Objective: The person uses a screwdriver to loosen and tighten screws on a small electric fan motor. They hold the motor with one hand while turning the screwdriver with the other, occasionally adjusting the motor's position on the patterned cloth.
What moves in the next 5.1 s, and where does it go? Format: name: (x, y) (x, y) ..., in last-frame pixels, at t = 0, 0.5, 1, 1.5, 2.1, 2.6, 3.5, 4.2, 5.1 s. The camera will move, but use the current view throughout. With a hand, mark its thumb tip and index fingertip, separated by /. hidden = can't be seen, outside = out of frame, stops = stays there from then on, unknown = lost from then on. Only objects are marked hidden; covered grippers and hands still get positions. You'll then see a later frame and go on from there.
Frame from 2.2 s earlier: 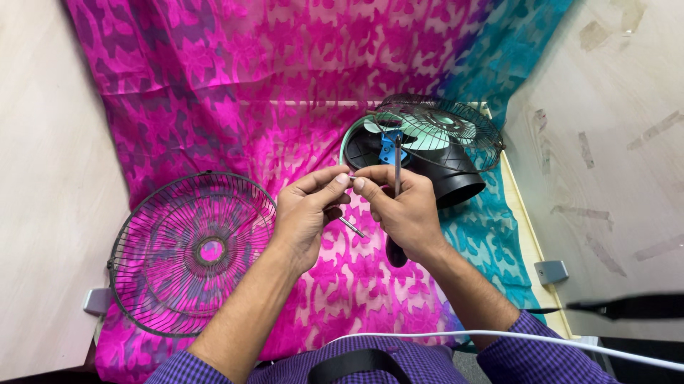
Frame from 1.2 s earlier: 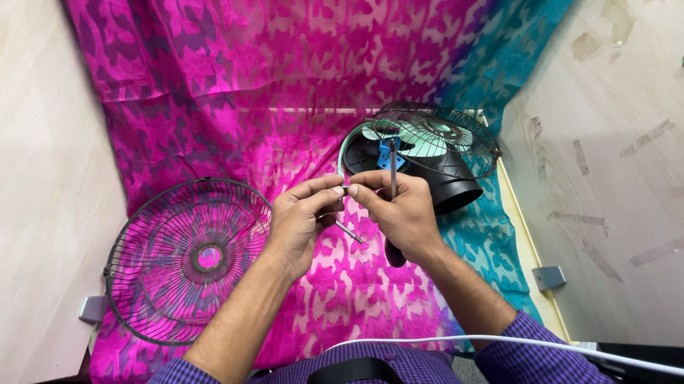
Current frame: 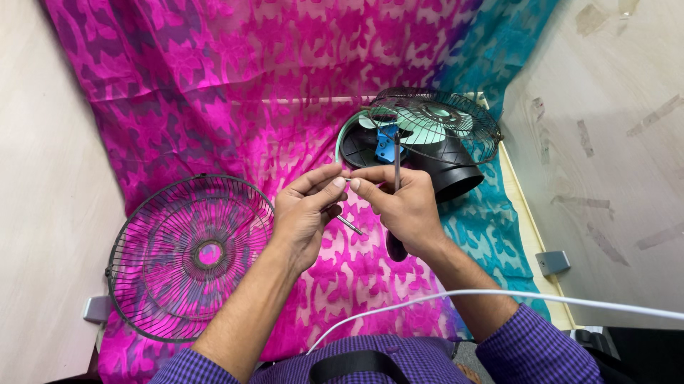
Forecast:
right hand: (356, 182)/(354, 179) (353, 187)/(354, 178) (357, 189)/(357, 180) (351, 188)/(350, 183) (352, 185)/(352, 184) (354, 186)/(355, 181) (355, 186)/(355, 184) (357, 182)/(353, 193) (359, 184)/(354, 194)

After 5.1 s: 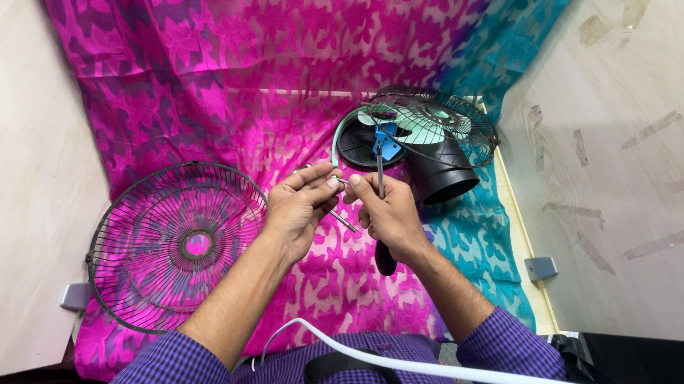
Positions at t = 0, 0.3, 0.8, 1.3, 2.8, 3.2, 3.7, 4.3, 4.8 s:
black-handled screwdriver: (382, 198) (381, 199) (380, 202) (378, 206) (357, 215) (367, 220) (383, 246) (387, 225) (375, 251)
metal fan motor with shaft: (336, 215) (336, 215) (336, 215) (336, 215) (319, 188) stops
left hand: (331, 181)/(329, 166) (329, 181)/(327, 164) (330, 183)/(329, 168) (332, 185)/(330, 169) (320, 219)/(291, 165) (322, 198)/(297, 161) (315, 201)/(301, 170) stops
right hand: (352, 180)/(347, 190) (344, 188)/(348, 179) (345, 188)/(347, 185) (347, 189)/(347, 189) (345, 226)/(348, 215) (344, 222)/(340, 217) (356, 205)/(358, 206) (387, 196)/(377, 204) (362, 223)/(365, 232)

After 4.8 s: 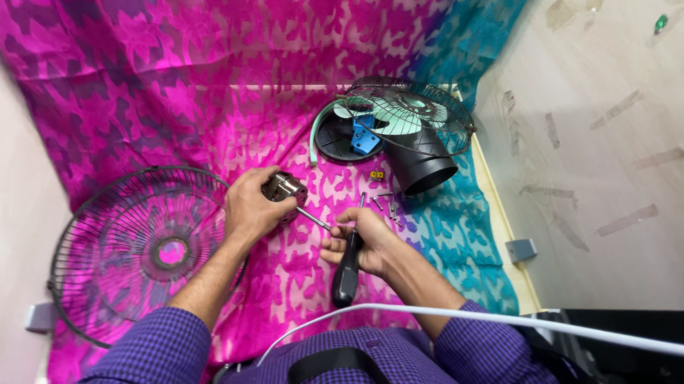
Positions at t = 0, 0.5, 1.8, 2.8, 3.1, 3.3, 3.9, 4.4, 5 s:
black-handled screwdriver: (354, 245) (324, 267) (341, 221) (344, 216) (339, 220) (340, 219) (339, 216) (342, 217) (344, 213)
right hand: (339, 219)/(342, 228) (325, 281)/(298, 244) (338, 234)/(332, 208) (352, 231)/(338, 194) (349, 211)/(332, 222) (343, 210)/(336, 224) (345, 217)/(331, 200) (353, 219)/(340, 203) (353, 207)/(342, 212)

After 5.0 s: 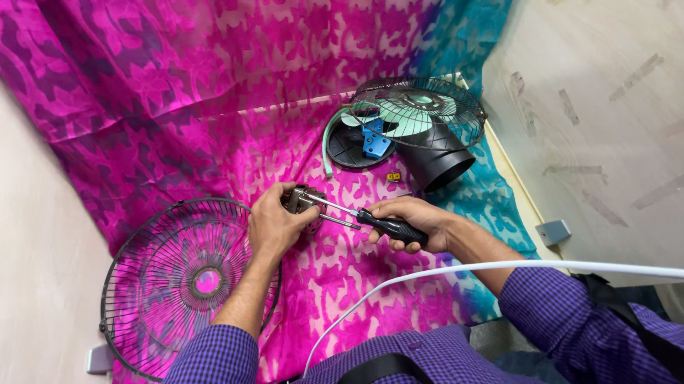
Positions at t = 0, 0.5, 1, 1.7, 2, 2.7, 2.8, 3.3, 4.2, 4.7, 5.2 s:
black-handled screwdriver: (368, 218) (354, 213) (358, 211) (358, 208) (359, 209) (357, 214) (357, 214) (357, 213) (359, 207) (361, 200) (351, 202)
metal fan motor with shaft: (305, 203) (298, 204) (295, 202) (297, 201) (297, 200) (297, 201) (297, 201) (297, 201) (291, 208) (292, 211) (286, 209)
left hand: (314, 209)/(291, 188) (304, 204)/(284, 184) (305, 207)/(283, 185) (305, 203)/(284, 182) (305, 204)/(283, 182) (308, 207)/(289, 185) (307, 206)/(289, 184) (305, 205)/(290, 181) (281, 181)/(285, 186) (279, 185)/(284, 188) (274, 184)/(278, 190)
right hand: (376, 210)/(364, 217) (364, 223)/(351, 204) (377, 215)/(360, 200) (366, 221)/(358, 200) (376, 219)/(358, 200) (370, 219)/(357, 215) (368, 221)/(356, 217) (365, 231)/(359, 204) (373, 220)/(363, 199) (392, 180)/(380, 180) (382, 187)/(371, 184)

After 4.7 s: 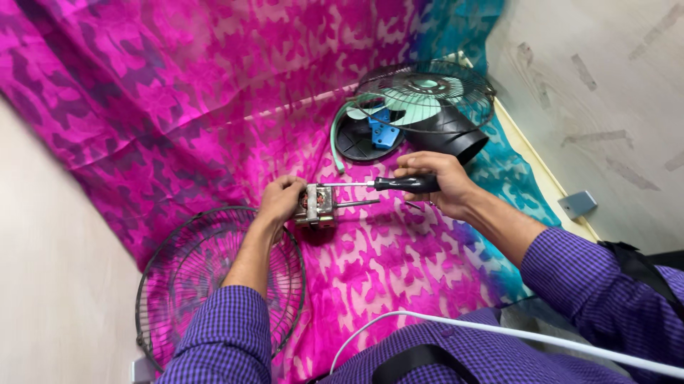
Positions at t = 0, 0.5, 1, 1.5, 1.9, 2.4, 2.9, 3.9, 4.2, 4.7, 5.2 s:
black-handled screwdriver: (384, 183) (374, 187) (382, 185) (385, 179) (384, 191) (382, 192) (387, 190) (375, 172) (373, 167) (378, 174) (377, 175)
right hand: (412, 158)/(400, 161) (404, 167)/(392, 165) (404, 171)/(398, 185) (403, 172)/(396, 174) (402, 186)/(406, 203) (398, 206)/(389, 188) (404, 189)/(404, 199) (409, 163)/(411, 150) (409, 142)/(410, 136) (419, 155)/(423, 150) (424, 162)/(427, 148)

